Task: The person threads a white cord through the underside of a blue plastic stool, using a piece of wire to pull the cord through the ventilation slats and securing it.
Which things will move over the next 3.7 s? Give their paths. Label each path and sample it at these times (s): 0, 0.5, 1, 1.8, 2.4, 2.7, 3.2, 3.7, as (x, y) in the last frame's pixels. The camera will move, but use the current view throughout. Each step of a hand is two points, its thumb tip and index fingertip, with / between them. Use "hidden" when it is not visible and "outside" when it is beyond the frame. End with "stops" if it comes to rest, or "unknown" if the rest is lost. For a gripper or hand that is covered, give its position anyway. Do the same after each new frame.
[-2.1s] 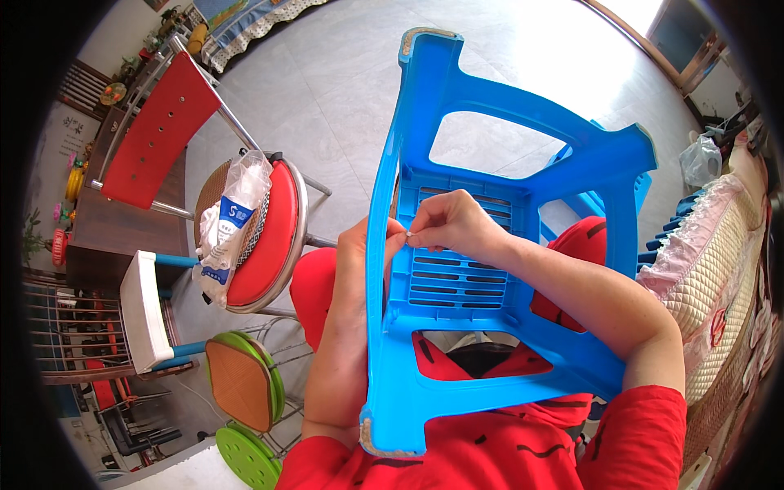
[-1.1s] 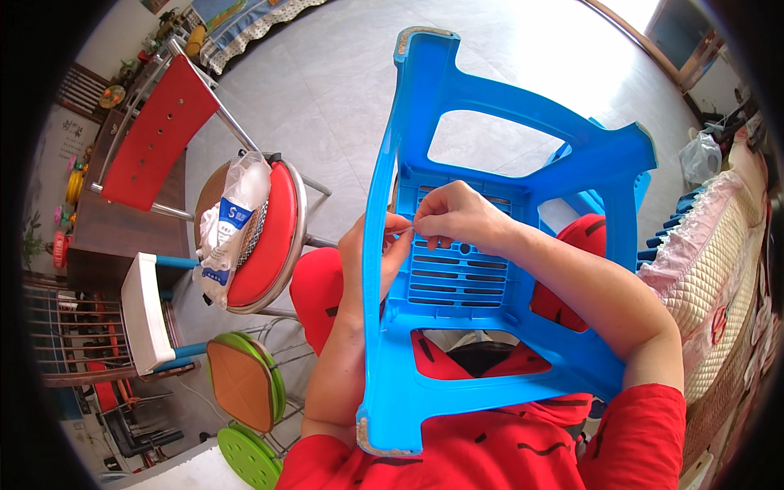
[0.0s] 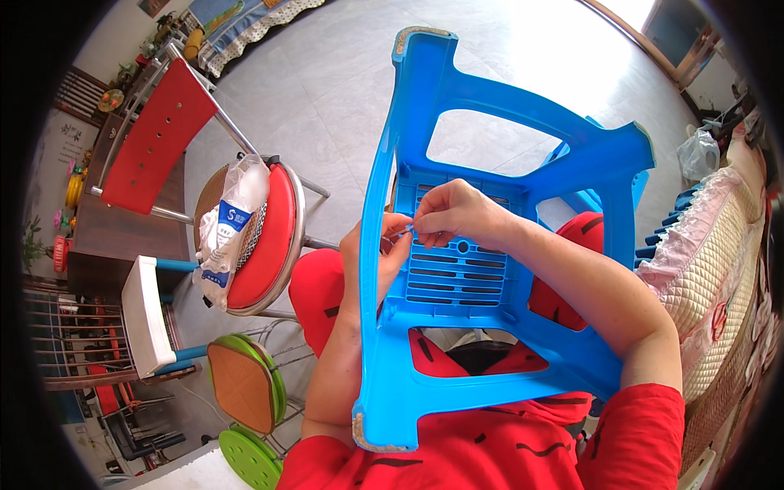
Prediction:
blue plastic stool: (473, 250) (472, 250) (474, 250) (473, 252) (472, 252) (471, 251) (464, 251) (447, 251)
white zip tie: (408, 229) (407, 229) (408, 229) (408, 220) (406, 215) (406, 217) (402, 214) (379, 227)
left hand: (409, 232)/(405, 222) (404, 233)/(399, 227) (406, 232)/(401, 226) (402, 230)/(397, 221) (395, 226)/(392, 224) (376, 224)/(377, 226) (324, 219)/(329, 215) (335, 216)/(340, 215)
right hand: (416, 225)/(418, 229) (414, 227)/(415, 232) (415, 226)/(417, 231) (413, 228)/(415, 221) (418, 212)/(414, 208) (422, 205)/(417, 201) (421, 195)/(416, 197) (394, 225)/(391, 226)

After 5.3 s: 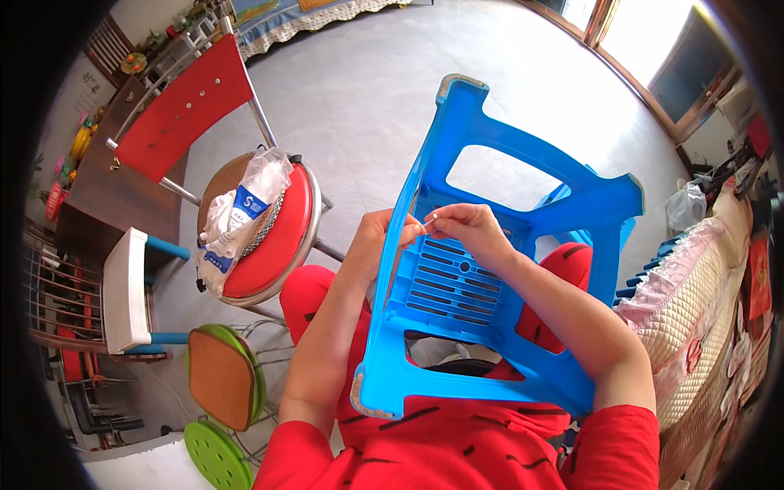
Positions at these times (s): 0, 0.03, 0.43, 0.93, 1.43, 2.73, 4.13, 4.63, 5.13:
left hand: (419, 225)/(421, 233) (421, 224)/(423, 232) (429, 221)/(431, 229) (427, 223)/(427, 231) (426, 223)/(426, 233) (422, 225)/(425, 230) (428, 232)/(428, 234) stops
right hand: (436, 222)/(428, 219) (437, 225)/(429, 221) (450, 221)/(440, 220) (443, 221)/(434, 223) (440, 222)/(431, 225) (436, 236)/(431, 244) (436, 240)/(431, 246) (434, 234)/(436, 234) (440, 223)/(436, 225)

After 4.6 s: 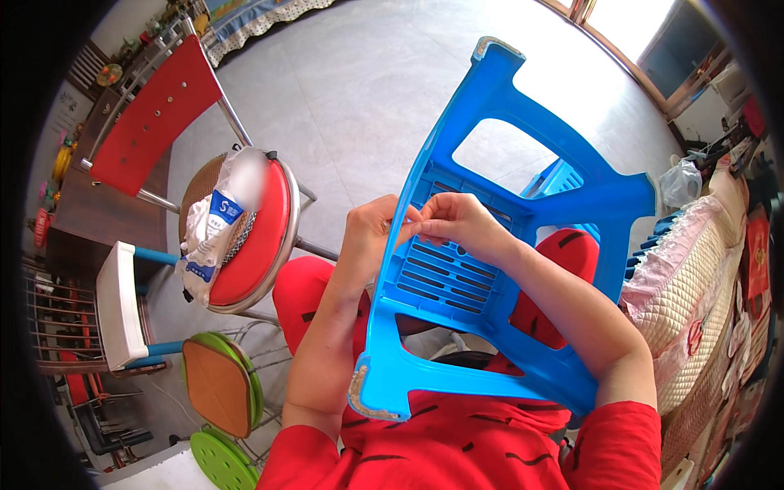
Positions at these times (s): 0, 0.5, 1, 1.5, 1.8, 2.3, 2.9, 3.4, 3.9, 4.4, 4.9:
blue plastic stool: (463, 254) (463, 251) (463, 250) (462, 249) (463, 248) (462, 249) (460, 248) (456, 248) (464, 250) (450, 239) (447, 237)
white zip tie: (414, 222) (417, 217) (415, 213) (421, 210) (423, 207) (424, 205) (420, 200) (383, 216) (432, 242) (428, 235) hidden
left hand: (420, 225)/(418, 219) (417, 220)/(414, 213) (417, 219)/(413, 207) (419, 211)/(416, 209) (421, 212)/(418, 211) (417, 210)/(416, 204) (408, 221)/(406, 200) (387, 229)/(392, 213) (412, 259)/(422, 244) (412, 248)/(419, 238) (244, 156)/(248, 152)
right hand: (418, 227)/(421, 226) (424, 214)/(421, 216) (428, 210)/(426, 212) (431, 207)/(427, 209) (430, 205)/(424, 206) (434, 203)/(430, 206) (443, 199)/(445, 197) (580, 215)/(604, 180) (572, 167)/(560, 151) (556, 140)/(543, 140) (589, 150)/(581, 135)

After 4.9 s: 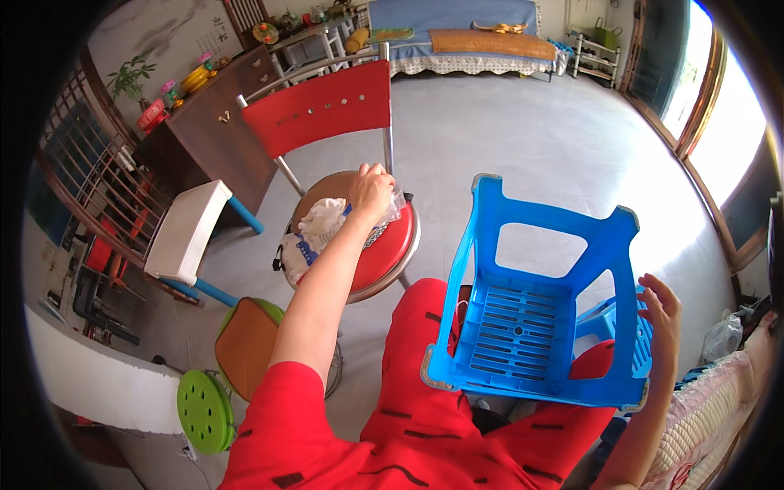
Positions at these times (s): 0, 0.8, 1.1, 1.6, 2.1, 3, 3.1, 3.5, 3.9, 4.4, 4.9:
blue plastic stool: (521, 321) (521, 321) (521, 321) (521, 321) (512, 319) (488, 303) (488, 303) (492, 304) (485, 308) (489, 306) (491, 299)
white zip tie: hidden (400, 173) (641, 208) (674, 377) (556, 345) (543, 393) (542, 396) (560, 337) (556, 377) (552, 400) (540, 403)
left hand: (388, 184)/(392, 183) (425, 125)/(425, 125) (608, 138)/(608, 145) (676, 265)/(667, 269) (584, 321)/(588, 321) (560, 317)/(561, 319) (561, 320)/(562, 323) (563, 319)/(570, 320) (558, 315)/(559, 319) (555, 312)/(551, 316) (563, 317)/(560, 310)
right hand: (650, 287)/(648, 274) (663, 341)/(661, 328) (688, 299)/(693, 271) (708, 308)/(704, 295) (563, 345)/(556, 347) (558, 332)/(553, 333) (559, 330)/(554, 331) (559, 337)/(555, 337) (555, 338)/(550, 338) (563, 352)/(552, 353) (553, 340)/(548, 339)

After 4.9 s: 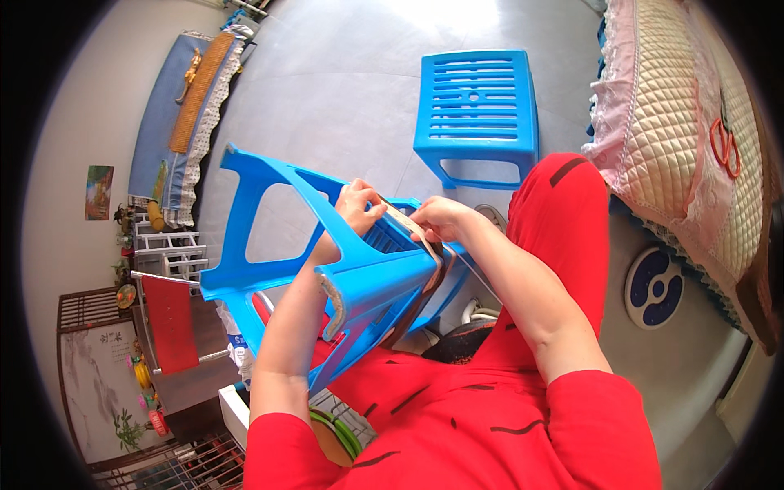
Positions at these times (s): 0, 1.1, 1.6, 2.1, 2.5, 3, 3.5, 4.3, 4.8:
blue plastic stool: (341, 263) (347, 268) (361, 256) (357, 262) stops
white zip tie: (472, 269) (392, 209) (368, 210) (366, 214) (368, 222) (365, 214) stops
left hand: (382, 206)/(375, 204) (361, 221)/(359, 219) (324, 223)/(326, 220) (334, 205)/(338, 206) (348, 211)/(355, 211) (355, 214)/(361, 216) (359, 216)/(365, 219) (355, 212)/(357, 209) (361, 213)/(364, 212)
right hand: (407, 222)/(406, 227) (407, 216)/(407, 216) (422, 180)/(422, 175) (373, 205)/(373, 197) (363, 206)/(360, 203) (366, 206)/(367, 204) stops

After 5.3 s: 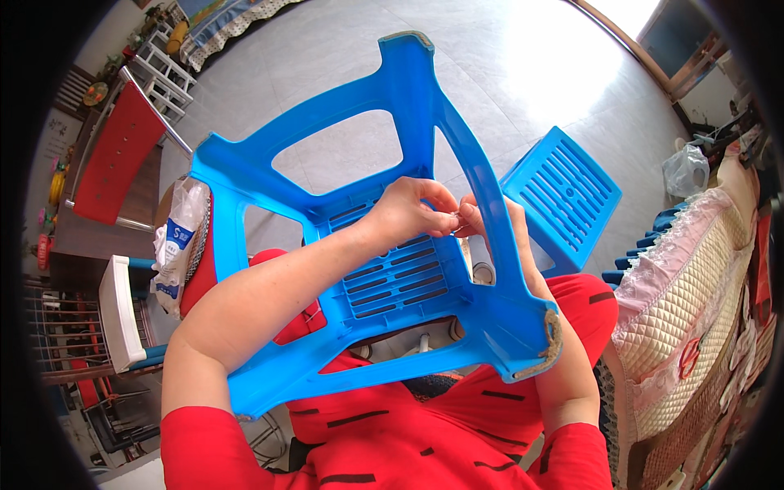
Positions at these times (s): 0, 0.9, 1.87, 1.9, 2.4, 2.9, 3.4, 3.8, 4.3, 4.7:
white zip tie: (456, 220) (450, 223) (433, 225) (432, 223) (433, 224) (435, 228) (439, 238) stops
left hand: (454, 219)/(451, 217) (451, 211)/(450, 211) (248, 278)/(256, 273) (260, 283)/(270, 278) (420, 242)/(428, 225) (432, 236)/(436, 238) (435, 243)/(438, 246) stops
right hand: (463, 205)/(459, 206) (452, 219)/(453, 213) (430, 230)/(428, 227) (431, 230)/(429, 227) (436, 230)/(433, 226) (429, 237)/(430, 231) (443, 242)/(444, 237) (441, 243)/(442, 239) (449, 235)/(449, 239) (446, 243)/(444, 242)

